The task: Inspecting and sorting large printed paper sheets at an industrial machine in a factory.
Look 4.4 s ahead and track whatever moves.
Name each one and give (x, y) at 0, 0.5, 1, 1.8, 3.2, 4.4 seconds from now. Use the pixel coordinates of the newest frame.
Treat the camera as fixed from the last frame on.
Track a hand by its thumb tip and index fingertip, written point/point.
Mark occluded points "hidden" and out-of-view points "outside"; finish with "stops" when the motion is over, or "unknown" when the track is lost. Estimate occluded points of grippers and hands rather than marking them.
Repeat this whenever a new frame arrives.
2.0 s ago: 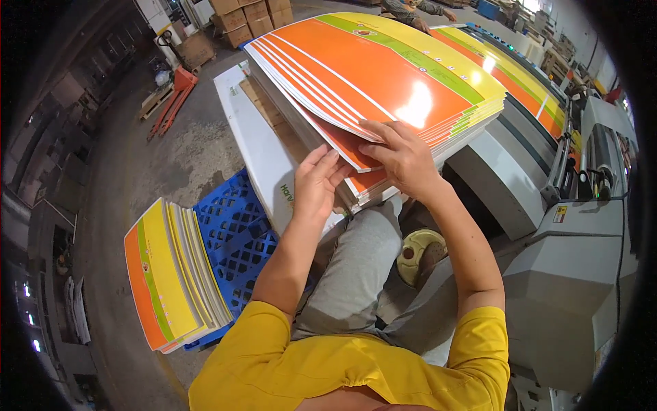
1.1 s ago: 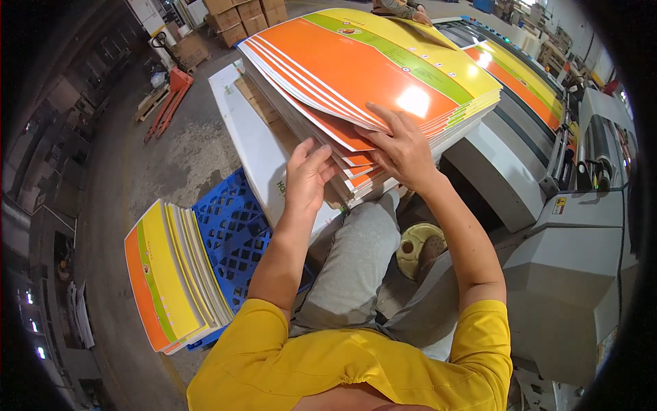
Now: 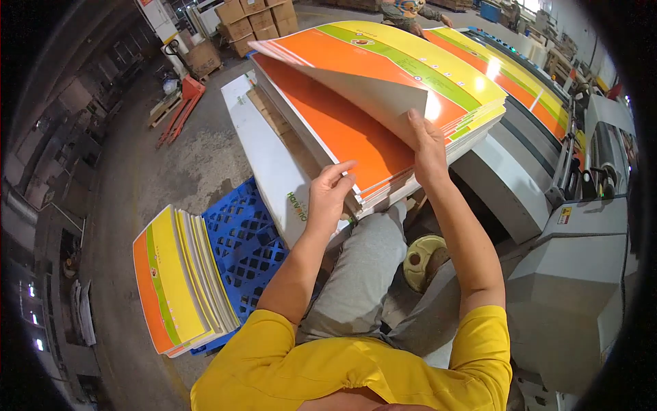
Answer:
bunch of orange, green and yellow printed sheets: (378, 68) (375, 83) (377, 80) (374, 82) stops
left hand: (349, 173)/(351, 159) (339, 167)/(341, 153) (342, 160)/(321, 147) (337, 166)/(330, 153) (349, 173)/(356, 174) (344, 170)/(356, 175)
right hand: (398, 123)/(389, 118) (376, 170)/(355, 153) (373, 155)/(373, 145) (380, 167)/(367, 153) (371, 159)/(369, 147) (369, 170)/(364, 153)

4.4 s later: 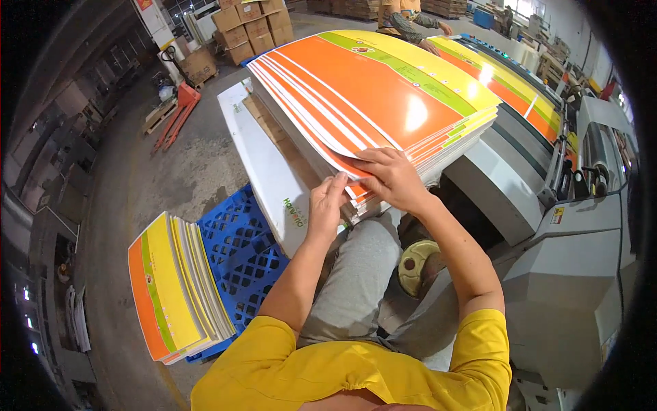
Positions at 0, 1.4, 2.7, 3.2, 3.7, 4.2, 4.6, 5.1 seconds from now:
bunch of orange, green and yellow printed sheets: (368, 90) (402, 81) stops
left hand: (343, 175)/(354, 181) (353, 114)/(355, 119) (369, 39)/(374, 44) (332, 121)/(338, 122) (309, 131)/(309, 135) (397, 137)/(395, 142) (427, 126)/(425, 131) (440, 102)/(438, 107)
right hand: (367, 175)/(363, 158) (459, 272)/(467, 260) (399, 294)/(400, 289) (396, 335)/(396, 332) (428, 350)/(426, 348) unknown

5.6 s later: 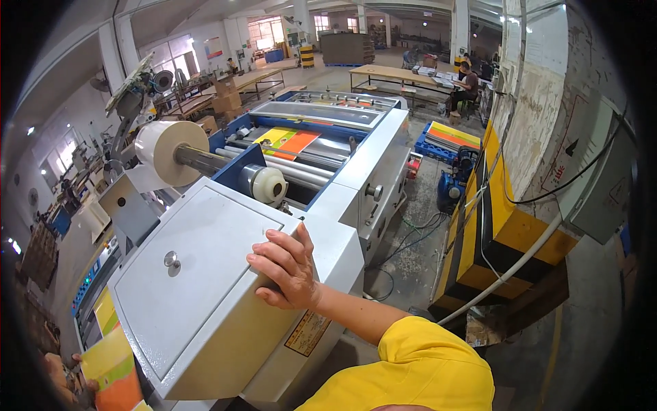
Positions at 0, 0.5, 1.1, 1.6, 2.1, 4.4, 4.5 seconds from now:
left hand: outside outside outside outside (146, 404)/(149, 401) outside outside

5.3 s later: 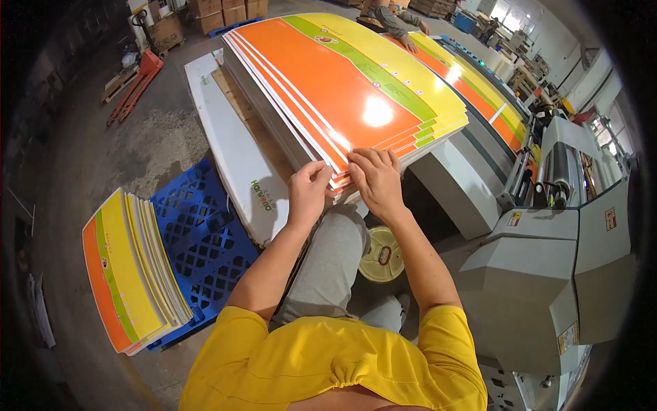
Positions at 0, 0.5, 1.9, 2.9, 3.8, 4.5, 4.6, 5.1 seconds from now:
bunch of orange, green and yellow printed sheets: (344, 80) (343, 82) (342, 82) (343, 77) (348, 69) (345, 79) (345, 79) (349, 66)
left hand: (330, 166)/(332, 166) (331, 168)/(336, 169) (325, 168)/(311, 154) (332, 174)/(335, 182) (334, 173)/(332, 159) (325, 163)/(320, 149) (327, 165)/(322, 150) (330, 164)/(339, 172)
right hand: (355, 165)/(356, 151) (344, 169)/(345, 157) (339, 161)/(341, 163) (343, 160)/(343, 153) (365, 122)/(361, 118) (339, 162)/(343, 154) (341, 162)/(344, 152) (372, 123)/(366, 124)

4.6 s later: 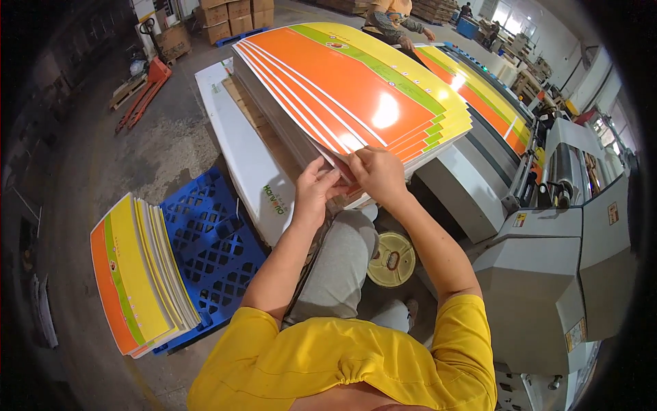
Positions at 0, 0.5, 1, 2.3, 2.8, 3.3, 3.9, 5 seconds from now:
bunch of orange, green and yellow printed sheets: (351, 86) (355, 74) (350, 82) (349, 89) (348, 87) (353, 86) (360, 76) (350, 90)
left hand: (336, 169)/(331, 155) (339, 168)/(347, 175) (341, 173)/(347, 180) (332, 162)/(328, 155) (335, 160)/(325, 150) (341, 173)/(344, 177) (343, 177)/(345, 167) (333, 173)/(319, 152)
right hand: (349, 166)/(352, 157) (378, 128)/(372, 129) (360, 166)/(357, 155) (359, 176)/(357, 162) (362, 158)/(362, 141) (360, 159)/(357, 150) (373, 133)/(372, 128) (359, 178)/(349, 163)

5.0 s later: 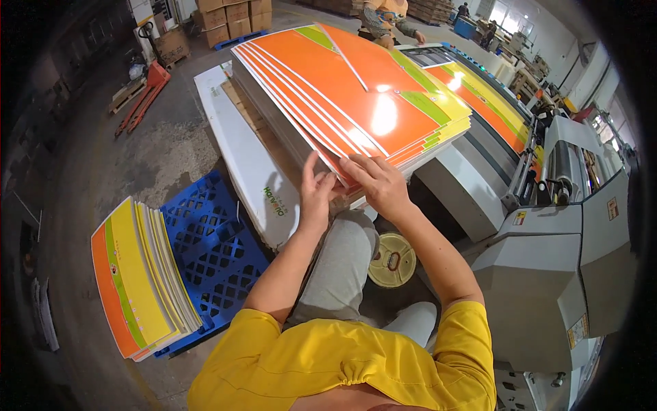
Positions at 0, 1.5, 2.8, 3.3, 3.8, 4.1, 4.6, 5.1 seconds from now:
bunch of orange, green and yellow printed sheets: (349, 90) (357, 89) (363, 83) (373, 89) (363, 81) (354, 88) (349, 89) (345, 88)
left hand: (333, 174)/(318, 153) (329, 165)/(335, 162) (346, 191)/(343, 176) (346, 186)/(338, 182) (354, 174)/(329, 145) (328, 165)/(315, 154) (331, 167)/(320, 154) (334, 163)/(319, 154)
right hand: (359, 178)/(348, 163) (362, 179)/(354, 164) (364, 157)/(364, 148) (356, 165)/(354, 154) (370, 139)/(366, 133) (363, 170)/(355, 156) (364, 172)/(348, 157) (354, 171)/(354, 156)

